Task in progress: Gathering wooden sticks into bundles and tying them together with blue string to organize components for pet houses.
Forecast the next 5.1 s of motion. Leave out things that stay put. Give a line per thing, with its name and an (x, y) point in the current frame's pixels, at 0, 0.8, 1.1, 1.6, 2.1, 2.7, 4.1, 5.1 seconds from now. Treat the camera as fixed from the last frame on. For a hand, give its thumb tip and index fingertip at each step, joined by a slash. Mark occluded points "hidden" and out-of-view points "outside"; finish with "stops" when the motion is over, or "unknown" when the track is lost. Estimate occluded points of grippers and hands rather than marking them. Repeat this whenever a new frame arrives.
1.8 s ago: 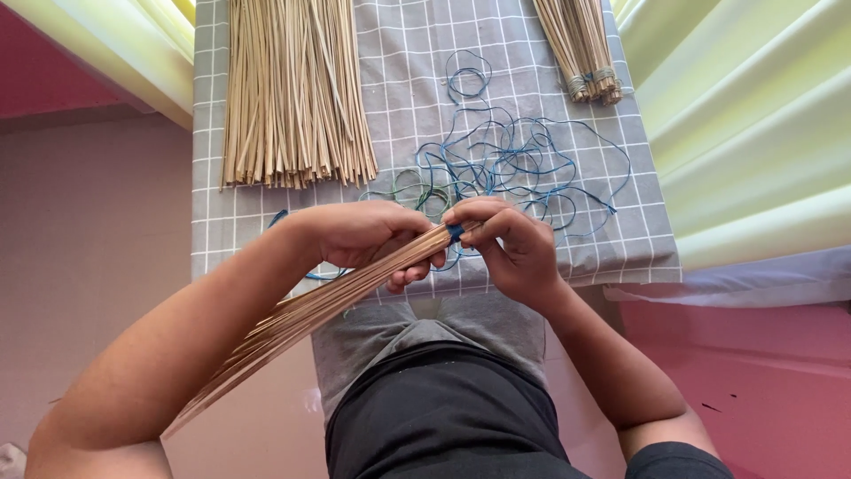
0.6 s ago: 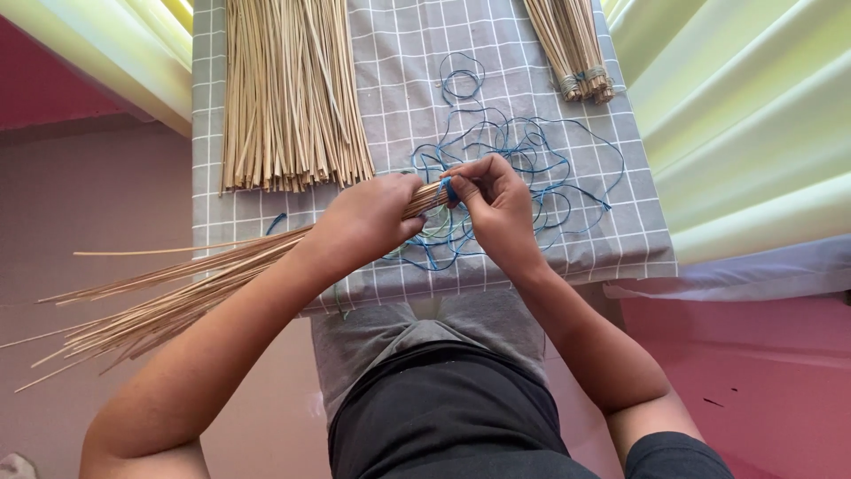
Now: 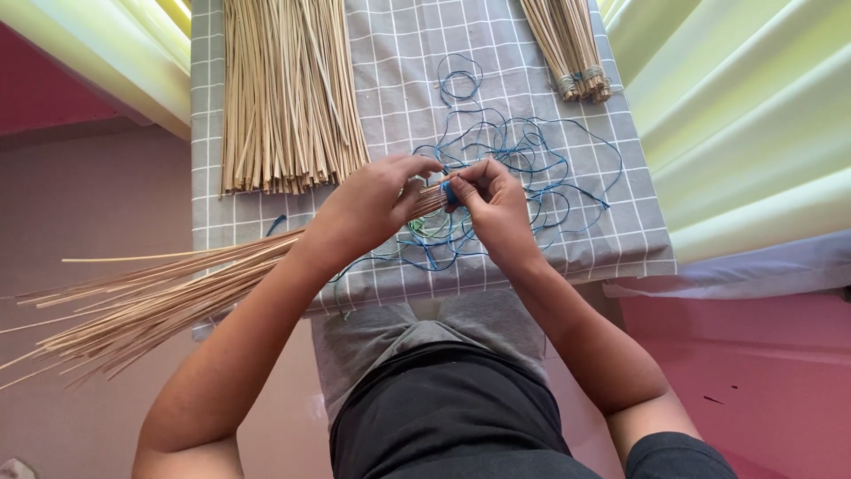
bundle of wooden sticks tied with blue string: (246, 269) (247, 266) (251, 270) (252, 258) (254, 248) (279, 235) stops
left hand: (413, 185)/(436, 168) (442, 202)/(444, 194) (440, 192)/(438, 188) (453, 198)/(456, 197) (442, 197)/(455, 194) (442, 207)/(446, 206) (452, 211)/(452, 204) (450, 206)/(454, 202)
right hand: (454, 179)/(456, 179) (454, 184)/(454, 184) (451, 186)/(453, 186) (458, 183)/(459, 184) (450, 185)/(455, 184) (450, 195)/(448, 191) (454, 206)/(450, 180) (471, 193)/(469, 191)

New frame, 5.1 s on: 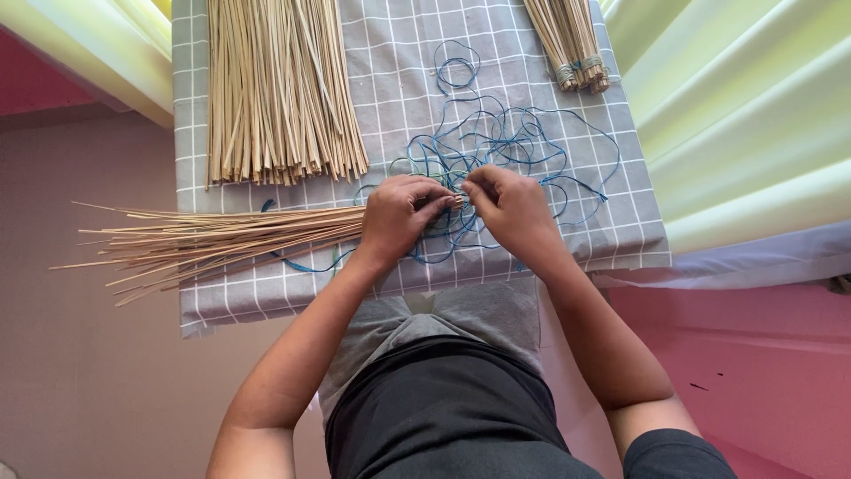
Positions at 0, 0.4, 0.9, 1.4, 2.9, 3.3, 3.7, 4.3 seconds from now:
right hand: (470, 185)/(467, 183) (454, 192)/(451, 183) (465, 190)/(465, 186) (464, 197)/(457, 191) (461, 211)/(453, 201) (459, 210)/(454, 204) (458, 207)/(455, 203) (449, 219)/(450, 216)

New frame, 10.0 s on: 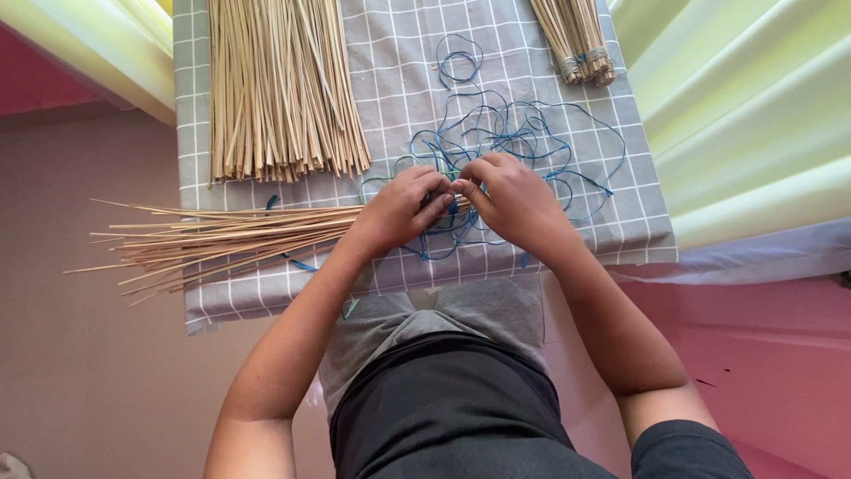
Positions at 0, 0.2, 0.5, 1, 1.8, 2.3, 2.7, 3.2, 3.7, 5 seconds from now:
bundle of wooden sticks tied with blue string: (283, 229) (284, 229) (284, 228) (281, 228) (276, 228) (278, 227) (273, 235) (285, 237) (374, 53) outside
left hand: (447, 196)/(448, 197) (448, 198)/(448, 198) (448, 197)/(448, 199) (447, 189)/(442, 190) (447, 191)/(443, 186) (406, 191)/(393, 180) (375, 230)/(371, 197) (399, 265)/(408, 248) (448, 195)/(509, 173) (437, 225)/(443, 203)
right hand: (462, 185)/(465, 185) (459, 205)/(459, 188) (462, 200)/(460, 193) (460, 210)/(460, 209) (444, 221)/(456, 225) (479, 220)/(483, 212) (510, 205)/(504, 206) (558, 183)/(528, 199) (507, 213)/(492, 212) (552, 11)/outside

